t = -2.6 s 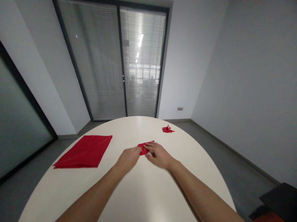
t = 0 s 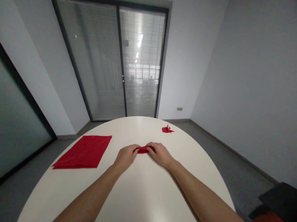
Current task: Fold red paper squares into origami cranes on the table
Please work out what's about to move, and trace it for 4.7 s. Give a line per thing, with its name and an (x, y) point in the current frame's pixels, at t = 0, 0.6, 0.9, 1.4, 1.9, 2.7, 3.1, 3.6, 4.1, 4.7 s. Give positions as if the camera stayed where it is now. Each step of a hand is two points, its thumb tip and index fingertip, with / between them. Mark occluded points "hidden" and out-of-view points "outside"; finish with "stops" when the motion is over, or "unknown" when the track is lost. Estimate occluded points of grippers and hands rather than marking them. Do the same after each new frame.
left hand: (138, 149)/(142, 149) (138, 147)/(137, 152) (137, 147)/(134, 153) (135, 147)/(134, 148) (142, 153)/(146, 151) (142, 153)/(142, 155) (139, 153)/(144, 151) (138, 155)/(144, 154) (141, 155)/(146, 154) (141, 156)/(147, 152)
right hand: (148, 148)/(145, 148) (148, 145)/(147, 148) (150, 146)/(149, 148) (144, 156)/(140, 152) (148, 153)/(143, 145) (146, 153)/(141, 149) (149, 150)/(144, 150) (148, 152)/(144, 152) (146, 158)/(141, 149) (144, 161)/(142, 145)

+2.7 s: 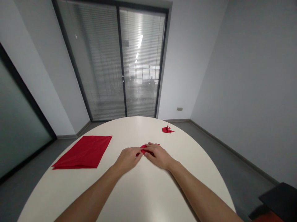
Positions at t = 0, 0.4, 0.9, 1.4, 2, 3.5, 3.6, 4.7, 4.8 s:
left hand: (142, 153)/(142, 155) (138, 153)/(144, 151) (137, 155)/(144, 154) (140, 155)/(146, 154) (141, 156)/(147, 153) (137, 151)/(140, 150) (137, 151)/(140, 151) (137, 152)/(138, 145) (136, 151)/(136, 144)
right hand: (145, 153)/(140, 149) (149, 151)/(144, 150) (148, 152)/(144, 153) (145, 159)/(140, 150) (143, 161)/(142, 146) (148, 151)/(144, 151) (149, 151)/(144, 152) (140, 165)/(141, 147) (139, 165)/(141, 147)

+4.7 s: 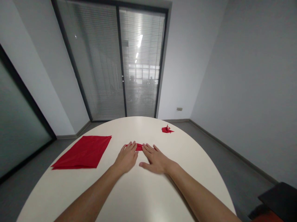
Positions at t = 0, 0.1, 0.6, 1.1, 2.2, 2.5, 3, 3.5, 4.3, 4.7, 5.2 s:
partly folded red origami paper: (139, 147) (139, 147) (139, 147) (143, 148) (142, 152) (140, 154) (141, 154) (140, 155) (142, 153) (143, 154) (145, 153)
left hand: (137, 152)/(138, 145) (136, 151)/(136, 144) (141, 157)/(143, 147) (140, 155)/(144, 149) (141, 155)/(144, 152) (141, 155)/(144, 151) (137, 153)/(143, 151) (136, 150)/(142, 149) (137, 154)/(144, 150) (139, 154)/(142, 152) (140, 156)/(145, 155)
right hand: (139, 165)/(141, 147) (139, 165)/(141, 147) (140, 165)/(141, 146) (143, 159)/(146, 146) (147, 152)/(144, 152) (145, 153)/(141, 153) (144, 160)/(141, 152) (146, 156)/(142, 153) (147, 153)/(144, 155) (147, 151)/(144, 153) (150, 152)/(143, 149)

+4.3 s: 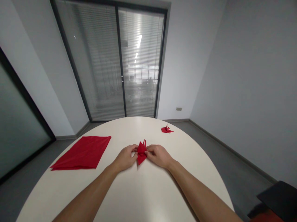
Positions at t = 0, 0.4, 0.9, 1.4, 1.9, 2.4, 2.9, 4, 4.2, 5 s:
left hand: (137, 154)/(143, 149) (139, 153)/(142, 152) (140, 156)/(144, 155) (140, 155)/(144, 156) (141, 155)/(145, 156) (138, 152)/(142, 150) (138, 154)/(141, 155) (138, 151)/(141, 152) (138, 151)/(141, 150) (142, 154)/(143, 155)
right hand: (146, 152)/(144, 155) (146, 151)/(143, 152) (149, 152)/(143, 148) (148, 146)/(143, 145) (146, 151)/(142, 150) (147, 153)/(140, 151) (143, 157)/(141, 154) (146, 151)/(141, 151) (145, 151)/(142, 148) (146, 154)/(144, 153)

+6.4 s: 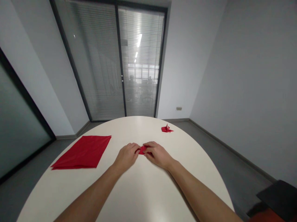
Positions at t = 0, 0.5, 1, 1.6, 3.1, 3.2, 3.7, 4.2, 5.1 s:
left hand: (138, 150)/(141, 150) (138, 151)/(141, 150) (137, 150)/(140, 149) (137, 150)/(141, 150) (140, 151)/(144, 147) (140, 152)/(144, 143) (141, 153)/(145, 151) (141, 153)/(145, 151) (137, 150)/(141, 149)
right hand: (145, 154)/(143, 155) (146, 153)/(142, 151) (146, 149)/(140, 147) (145, 151)/(141, 149) (147, 151)/(148, 155) (147, 152)/(146, 153) (146, 152)/(141, 147) (146, 153)/(143, 151) (148, 154)/(142, 148)

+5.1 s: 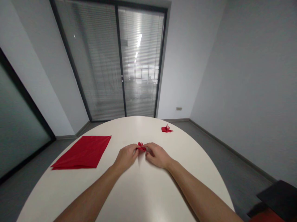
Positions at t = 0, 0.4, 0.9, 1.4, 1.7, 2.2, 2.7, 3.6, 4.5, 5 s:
partly folded red origami paper: (141, 147) (142, 147) (143, 147) (143, 152) (143, 152) (146, 152) (142, 150) (141, 142) stops
left hand: (137, 150)/(141, 150) (139, 149)/(142, 147) (139, 146)/(142, 143) (140, 146)/(141, 145) (140, 147)/(140, 146) (143, 150)/(142, 147) (140, 149)/(141, 145) (138, 144)/(137, 143) (143, 149)/(145, 145) (138, 145)/(142, 143)
right hand: (148, 154)/(141, 149) (146, 148)/(142, 147) (144, 146)/(142, 146) (146, 146)/(144, 145) (145, 147)/(142, 148) (145, 147)/(144, 142) (144, 149)/(142, 148) (144, 147)/(146, 142) (142, 146)/(144, 146) (144, 145)/(142, 144)

